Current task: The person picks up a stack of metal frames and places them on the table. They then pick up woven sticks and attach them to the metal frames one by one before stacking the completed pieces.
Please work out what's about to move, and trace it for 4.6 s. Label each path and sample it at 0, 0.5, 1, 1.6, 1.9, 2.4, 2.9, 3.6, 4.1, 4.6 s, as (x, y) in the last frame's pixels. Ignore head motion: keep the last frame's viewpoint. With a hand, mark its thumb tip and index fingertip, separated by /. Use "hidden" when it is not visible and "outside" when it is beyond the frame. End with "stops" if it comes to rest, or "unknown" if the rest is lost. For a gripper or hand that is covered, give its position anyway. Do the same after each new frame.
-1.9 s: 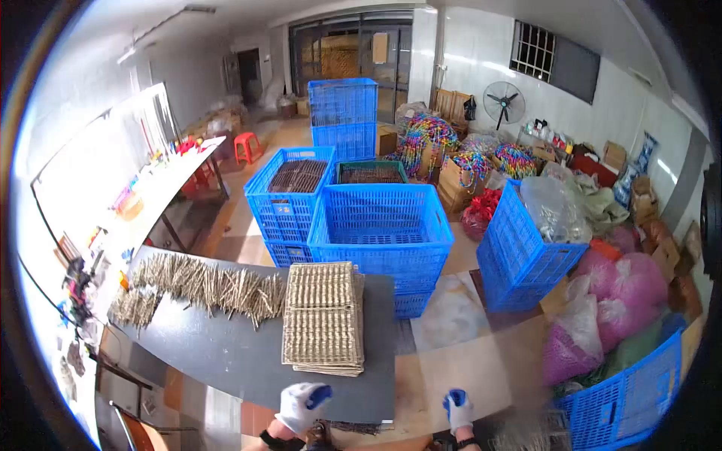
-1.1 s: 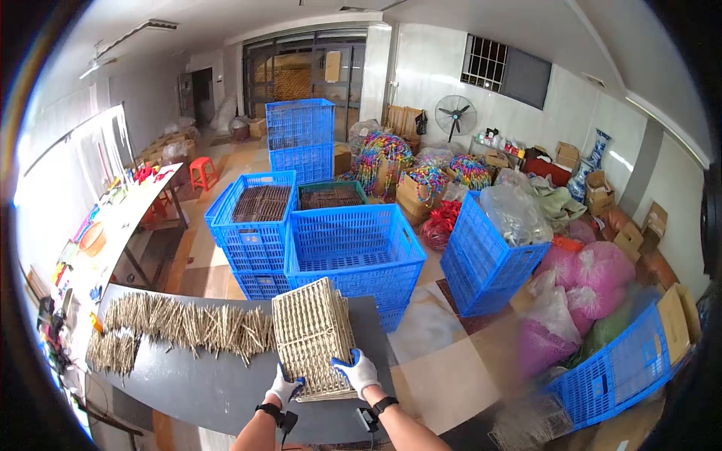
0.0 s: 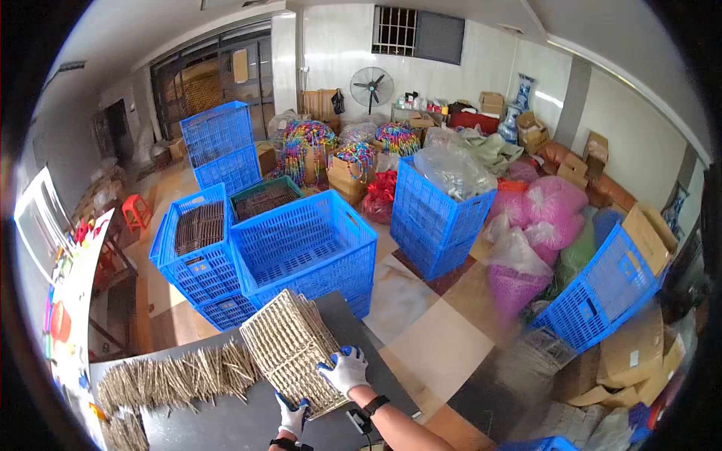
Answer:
small stack of beige frames with twisted sticks: (290, 351) (268, 348) (269, 350) (283, 355) (245, 370) outside outside outside (215, 442) (216, 448)
left hand: (306, 402)/(277, 388) (297, 404)/(282, 384) (298, 405)/(283, 385) (305, 407)/(280, 387) (271, 423)/(251, 402) outside/(169, 445) outside outside outside/(177, 448) (199, 447)/(186, 432)
right hand: (318, 366)/(333, 357) (294, 374)/(305, 363) (294, 376)/(308, 360) (297, 384)/(310, 361) (277, 413)/(282, 392) outside/(222, 447) outside/(215, 434) outside/(263, 437) (237, 428)/(246, 420) (246, 433)/(255, 425)

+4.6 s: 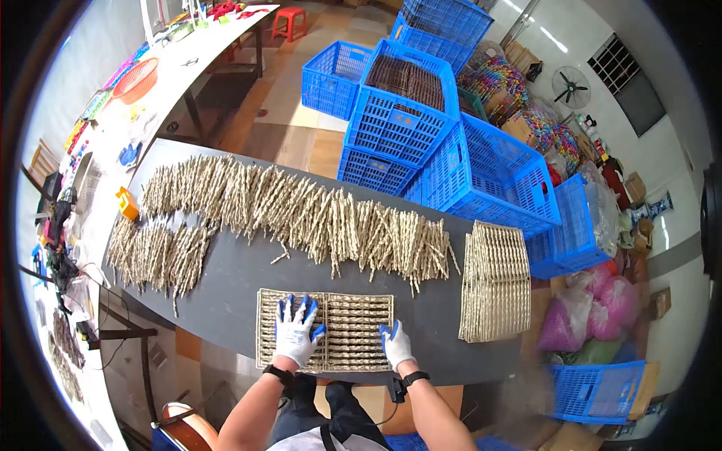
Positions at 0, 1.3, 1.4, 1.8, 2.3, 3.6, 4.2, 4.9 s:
bundle of beige twisted sticks: hidden hidden hidden hidden hidden (352, 333) (351, 337) (370, 321)
right hand: (383, 327)/(393, 320) (384, 328)/(390, 332) (385, 331)/(390, 336) (354, 364)/(349, 314) (351, 360)/(341, 315) (356, 349)/(350, 316) (358, 352)/(354, 324) (361, 342)/(364, 310)

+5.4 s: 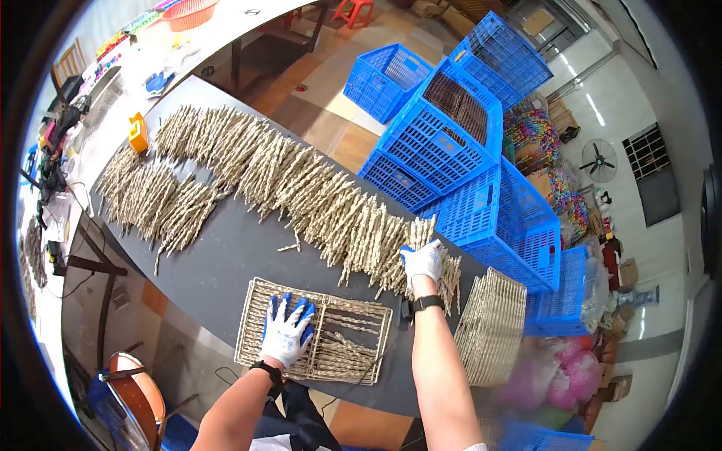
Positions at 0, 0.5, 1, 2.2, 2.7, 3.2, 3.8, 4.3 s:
bundle of beige twisted sticks: (344, 356) (344, 356) (344, 356) (339, 378) (340, 372) (342, 369) (338, 372) (340, 363)
right hand: (402, 248)/(440, 241) (403, 253)/(437, 243) (355, 334)/(374, 304) (337, 377)/(337, 365) (327, 382)/(332, 362) (331, 382)/(333, 362) (334, 383)/(332, 362) (333, 376)/(333, 354)

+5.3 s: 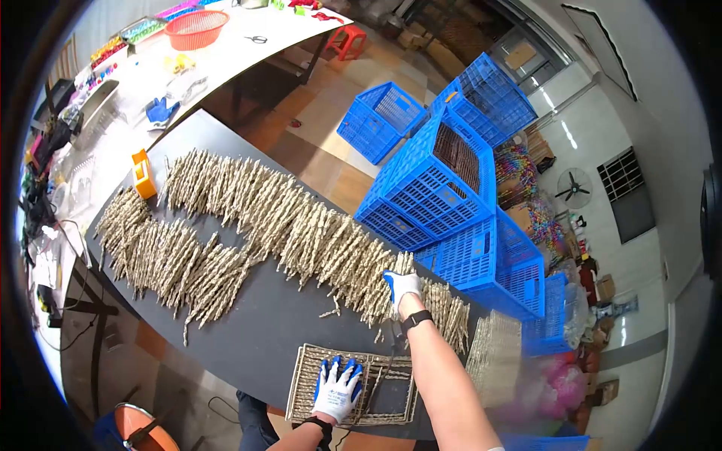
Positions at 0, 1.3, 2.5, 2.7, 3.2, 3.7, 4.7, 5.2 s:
right hand: (383, 272)/(391, 274) (374, 389)/(386, 361) (374, 389)/(380, 372) (383, 382)/(389, 365) (385, 367)/(387, 356) (384, 368)/(386, 357) (387, 385)/(389, 372) (382, 379)/(386, 367)

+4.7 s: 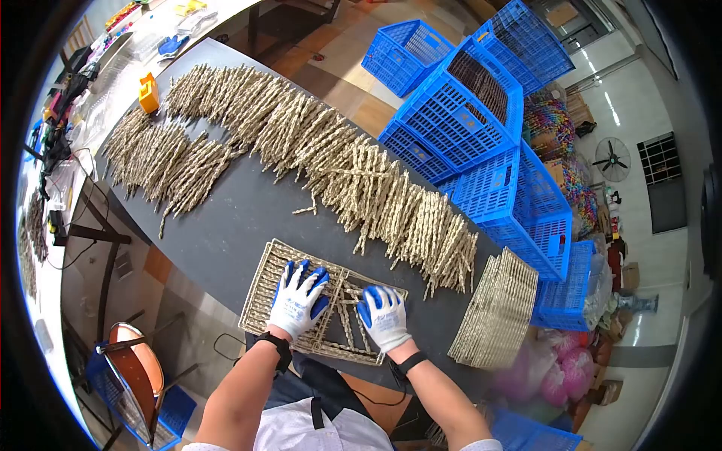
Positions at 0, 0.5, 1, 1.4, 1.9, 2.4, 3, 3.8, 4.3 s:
small stack of beige frames with twisted sticks: (325, 303) (325, 303) (325, 303) (332, 305) (341, 302) (350, 308) (355, 311) (340, 288) (338, 291)
left hand: (324, 302)/(326, 279) (324, 302)/(326, 278) (288, 295)/(260, 263) (280, 295)/(251, 266) (285, 291)/(272, 277) (291, 296)/(281, 275) (301, 297)/(293, 271) (280, 268)/(275, 253) (278, 272)/(274, 259)
right hand: (360, 310)/(364, 292) (357, 302)/(365, 288) (341, 359)/(342, 343) (342, 351)/(342, 338) (336, 354)/(340, 336) (348, 352)/(356, 327) (350, 354)/(353, 328) (357, 345)/(359, 332) (363, 304)/(372, 295)

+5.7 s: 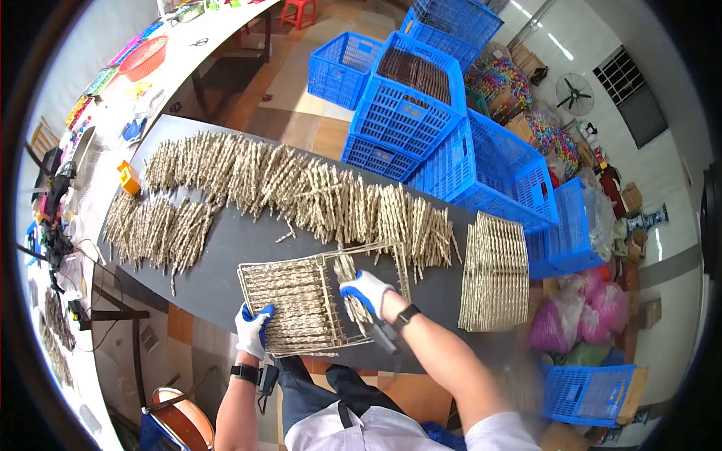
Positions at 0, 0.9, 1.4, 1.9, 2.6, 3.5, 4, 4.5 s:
small stack of beige frames with twisted sticks: (327, 302) (288, 327) (268, 298) (297, 309) (335, 321) (329, 322) (325, 314) (322, 317)
small bundle of beige twisted sticks: (353, 290) (183, 230) (178, 227) hidden hidden hidden hidden hidden
left hand: (271, 309)/(265, 299) (246, 312)/(244, 310) (233, 279)/(228, 269) (332, 275)/(340, 252) (381, 304)/(394, 299) (137, 356)/(136, 345) (345, 330)/(337, 301) (335, 326)/(331, 300)
right hand: (342, 293)/(345, 289) (179, 230)/(197, 229) (221, 216)/(232, 204) (383, 294)/(386, 270) (379, 328)/(384, 314) (388, 327)/(388, 321) (379, 335)/(380, 329) (388, 319)/(396, 309)

